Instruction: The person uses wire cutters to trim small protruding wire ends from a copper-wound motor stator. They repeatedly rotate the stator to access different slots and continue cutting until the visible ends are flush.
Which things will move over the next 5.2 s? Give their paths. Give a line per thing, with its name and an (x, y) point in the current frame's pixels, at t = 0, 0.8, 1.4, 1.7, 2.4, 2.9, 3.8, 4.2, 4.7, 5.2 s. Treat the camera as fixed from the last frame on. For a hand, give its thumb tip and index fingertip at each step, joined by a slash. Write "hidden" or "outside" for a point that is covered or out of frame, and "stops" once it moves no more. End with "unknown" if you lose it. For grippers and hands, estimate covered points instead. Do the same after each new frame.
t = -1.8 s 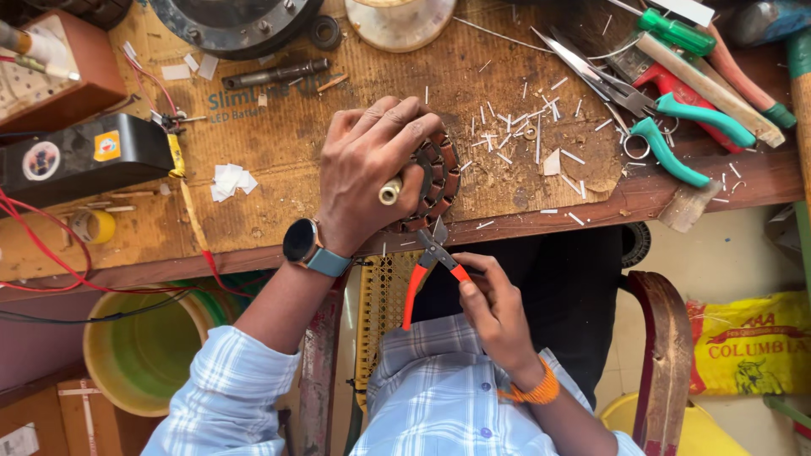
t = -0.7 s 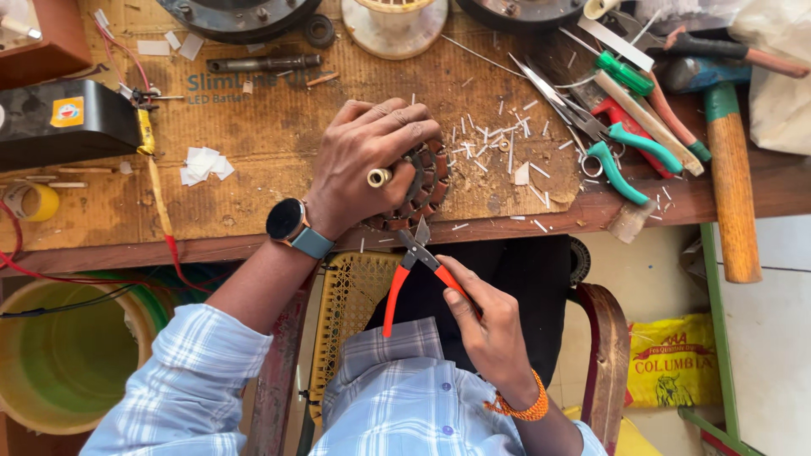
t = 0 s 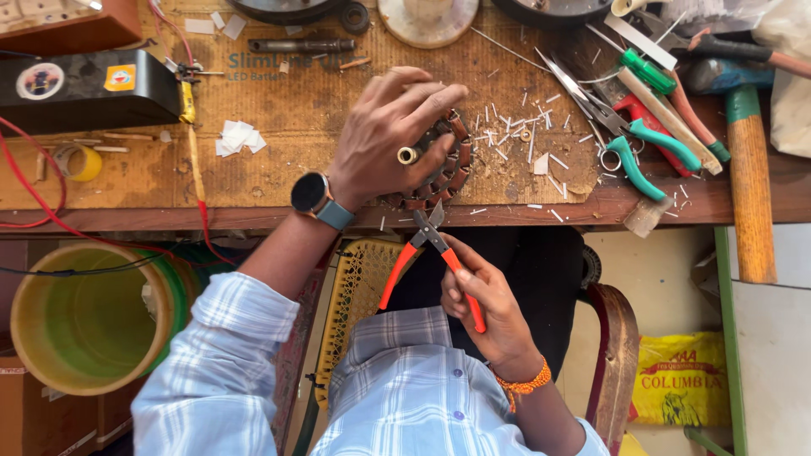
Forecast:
round copper-wound motor stator: (419, 156) (419, 149) (418, 144) (422, 156) (436, 159) (432, 159) (419, 155) stops
orange-handled wire cutters: (427, 241) (420, 240) (414, 241) (413, 246) (443, 257) (531, 260) (503, 265) (487, 258) (439, 263) (438, 254)
left hand: (451, 140)/(461, 101) (398, 309)/(389, 316) (451, 187)/(431, 73) (459, 147)/(459, 91) (468, 148)/(474, 109) (479, 166)/(490, 94) (468, 286)/(484, 319) (435, 269)/(430, 312) (422, 196)/(384, 88) (450, 145)/(445, 97)
right hand: (457, 273)/(437, 238) (427, 277)/(406, 259) (413, 273)/(390, 276) (402, 277)/(389, 283) (427, 293)/(423, 296) (498, 298)/(480, 287) (515, 283)/(494, 257) (512, 281)/(503, 258) (465, 285)/(451, 266) (462, 274)/(450, 254)

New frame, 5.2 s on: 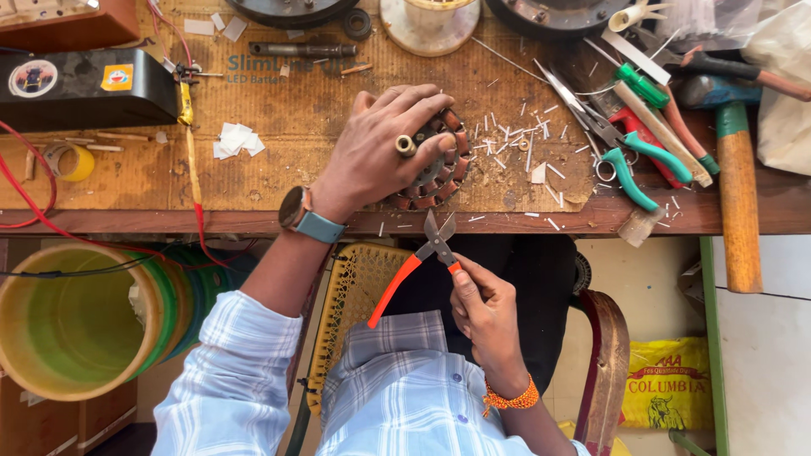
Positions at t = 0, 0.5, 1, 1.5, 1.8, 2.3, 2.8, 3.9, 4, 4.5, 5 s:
orange-handled wire cutters: (432, 252) (428, 250) (425, 256) (430, 246) (429, 246) (429, 246) (430, 244) (436, 251) (436, 252) (408, 245) (423, 242)
left hand: (448, 145)/(443, 97) (467, 136)/(460, 110) (443, 115)/(448, 108) (438, 119)/(442, 98) (437, 126)/(443, 100) (432, 122)/(444, 101) (432, 120)/(441, 98) (422, 124)/(434, 105) (422, 124)/(434, 105) (429, 129)/(440, 106) (434, 131)/(449, 107)
right hand: (456, 273)/(444, 253) (460, 269)/(430, 258) (446, 276)/(436, 258) (459, 265)/(452, 254) (458, 264)/(442, 256) (462, 276)/(437, 272) (460, 269)/(435, 275) (467, 275)/(453, 266) (469, 277)/(456, 268) (428, 265)/(428, 258) (459, 265)/(442, 241)

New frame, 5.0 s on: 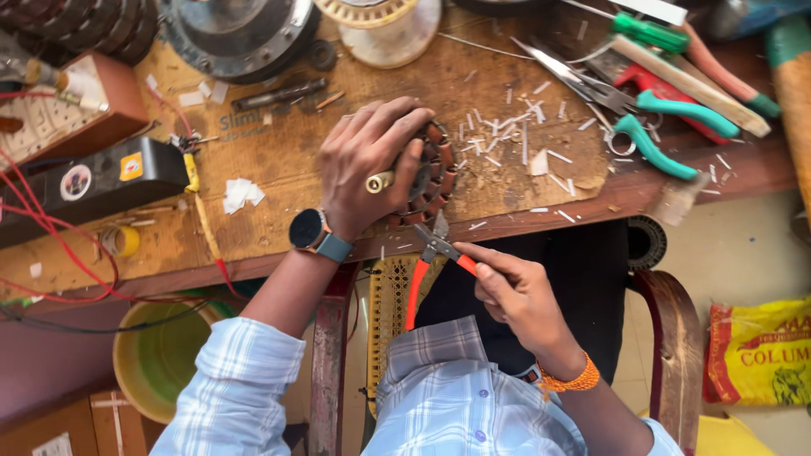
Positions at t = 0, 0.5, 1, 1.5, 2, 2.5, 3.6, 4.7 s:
round copper-wound motor stator: (399, 172) (414, 177) (409, 170) (404, 171) (404, 162) (404, 162) (412, 163) (423, 164)
orange-handled wire cutters: (437, 251) (443, 255) (435, 248) (423, 247) (430, 242) (427, 242) (419, 245) (439, 259)
left hand: (414, 141)/(425, 112) (434, 148)/(434, 116) (443, 150)/(431, 109) (443, 160)/(438, 97) (414, 303)/(397, 286) (427, 315)/(411, 319) (445, 145)/(450, 106) (442, 135)/(455, 111)
right hand: (477, 269)/(458, 245) (478, 271)/(469, 243) (467, 262)/(460, 233) (453, 271)/(439, 243) (470, 275)/(453, 249) (437, 283)/(399, 273) (409, 300)/(391, 280) (422, 288)/(429, 276)

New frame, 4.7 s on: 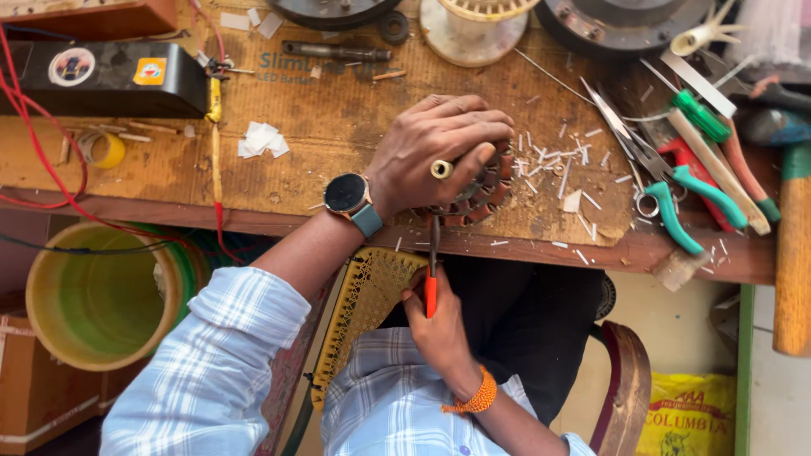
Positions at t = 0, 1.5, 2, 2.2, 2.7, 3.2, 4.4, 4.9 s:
round copper-wound motor stator: (456, 171) (453, 164) (453, 164) (449, 163) (443, 183) (440, 185) (433, 178) (426, 171)
orange-handled wire cutters: (432, 266) (502, 289) (464, 264) (453, 258) (444, 279) (447, 277) (443, 271) (436, 258)
left hand: (488, 150)/(506, 131) (453, 301)/(448, 344) (422, 228)/(391, 155) (457, 206)/(471, 94) (478, 164)/(480, 137) (454, 170)/(480, 134) (443, 162)/(470, 121) (430, 150)/(454, 107)
right hand: (409, 290)/(418, 279) (522, 326)/(519, 283) (493, 298)/(487, 266) (481, 289)/(471, 258) (480, 310)/(462, 280) (485, 311)/(461, 280) (481, 295)/(477, 296) (454, 274)/(480, 273)

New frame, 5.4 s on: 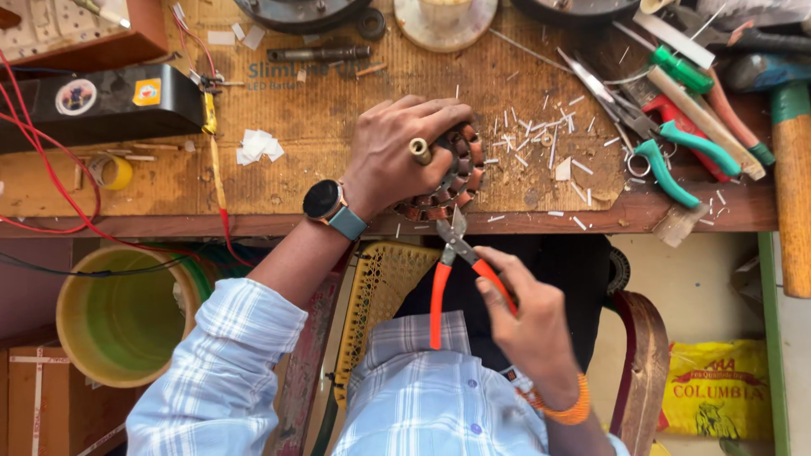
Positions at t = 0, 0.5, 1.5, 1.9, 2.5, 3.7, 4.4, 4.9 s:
orange-handled wire cutters: (456, 252) (452, 249) (477, 280) (454, 264) (444, 241) (429, 248) (439, 247) (428, 252)
left hand: (438, 149)/(462, 111) (444, 153)/(472, 110) (438, 150)/(470, 106) (436, 149)/(468, 107) (434, 144)/(461, 101) (457, 156)/(497, 123) (399, 296)/(381, 271) (419, 313)/(395, 292)
right hand: (483, 279)/(484, 249) (478, 276)/(470, 239) (492, 327)/(473, 301) (487, 299)/(472, 279) (486, 269)/(455, 259) (472, 273)/(452, 258) (484, 286)/(477, 248) (434, 284)/(397, 286)

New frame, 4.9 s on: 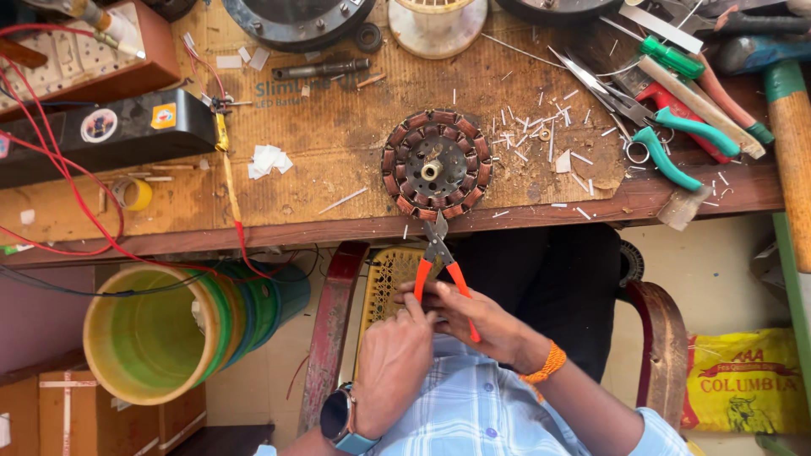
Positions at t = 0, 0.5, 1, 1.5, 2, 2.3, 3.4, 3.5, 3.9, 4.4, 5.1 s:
round copper-wound motor stator: (436, 165) (439, 161) (437, 174) (438, 169) (433, 162) (433, 162) (433, 162) (433, 162) (433, 166) (434, 180) (438, 186)
orange-handled wire cutters: (437, 255) (446, 252) (446, 264) (499, 281) (530, 293) (520, 257) (461, 272) (459, 268) (463, 252) (464, 264) (460, 281)
left hand: (432, 315)/(407, 296) (453, 189)/(460, 104) (471, 166)/(471, 126) (460, 148)/(476, 125) (412, 194)/(393, 118) (451, 291)/(488, 291) (402, 242)/(381, 191) (417, 215)/(380, 130) (471, 167)/(464, 102) (436, 159)/(461, 119) (441, 175)/(465, 128)
right hand: (445, 285)/(409, 290) (437, 297)/(416, 300) (426, 299)/(435, 309) (490, 305)/(479, 307) (555, 312)/(530, 306) (544, 281)/(527, 268) (500, 292)/(486, 271) (502, 289)/(487, 271) (504, 274)/(482, 256) (508, 288)/(483, 272) (504, 302)/(505, 282)

